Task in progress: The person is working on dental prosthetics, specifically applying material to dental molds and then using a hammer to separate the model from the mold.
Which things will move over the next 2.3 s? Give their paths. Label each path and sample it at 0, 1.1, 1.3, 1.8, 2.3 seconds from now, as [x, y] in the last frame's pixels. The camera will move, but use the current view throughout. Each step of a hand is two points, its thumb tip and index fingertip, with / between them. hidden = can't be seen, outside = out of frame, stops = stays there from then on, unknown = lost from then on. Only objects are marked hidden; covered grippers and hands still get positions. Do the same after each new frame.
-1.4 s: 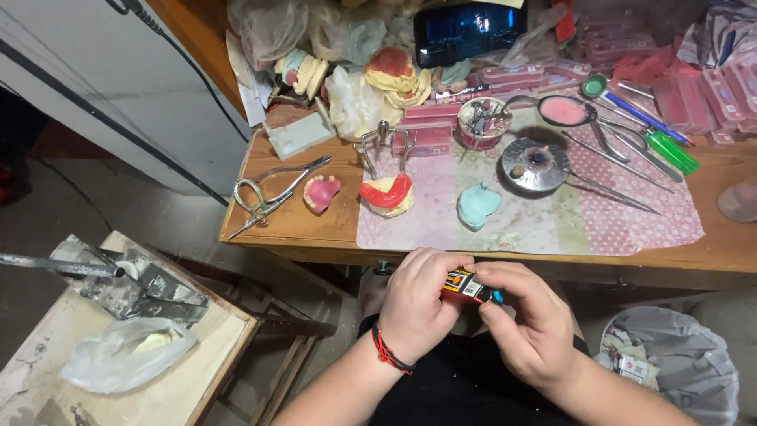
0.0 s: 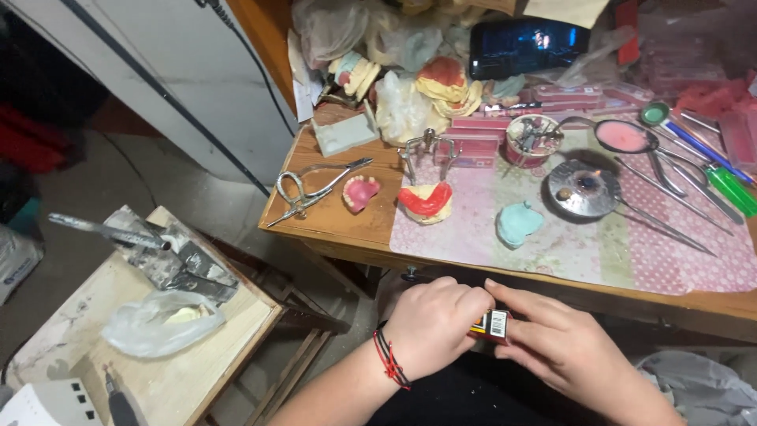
small red and black glue box: [487, 324] [503, 333] [498, 334] [415, 254] [366, 134]
yellow and black glue tube: hidden hidden hidden [575, 310] [554, 302]
left hand: [472, 326]/[472, 308] [491, 346]/[486, 323] [480, 341]/[479, 324] [427, 277]/[408, 234] [422, 213]/[435, 205]
right hand: [500, 354]/[497, 329] [496, 361]/[478, 327] [496, 346]/[477, 328] [592, 320]/[569, 300] [585, 316]/[565, 304]

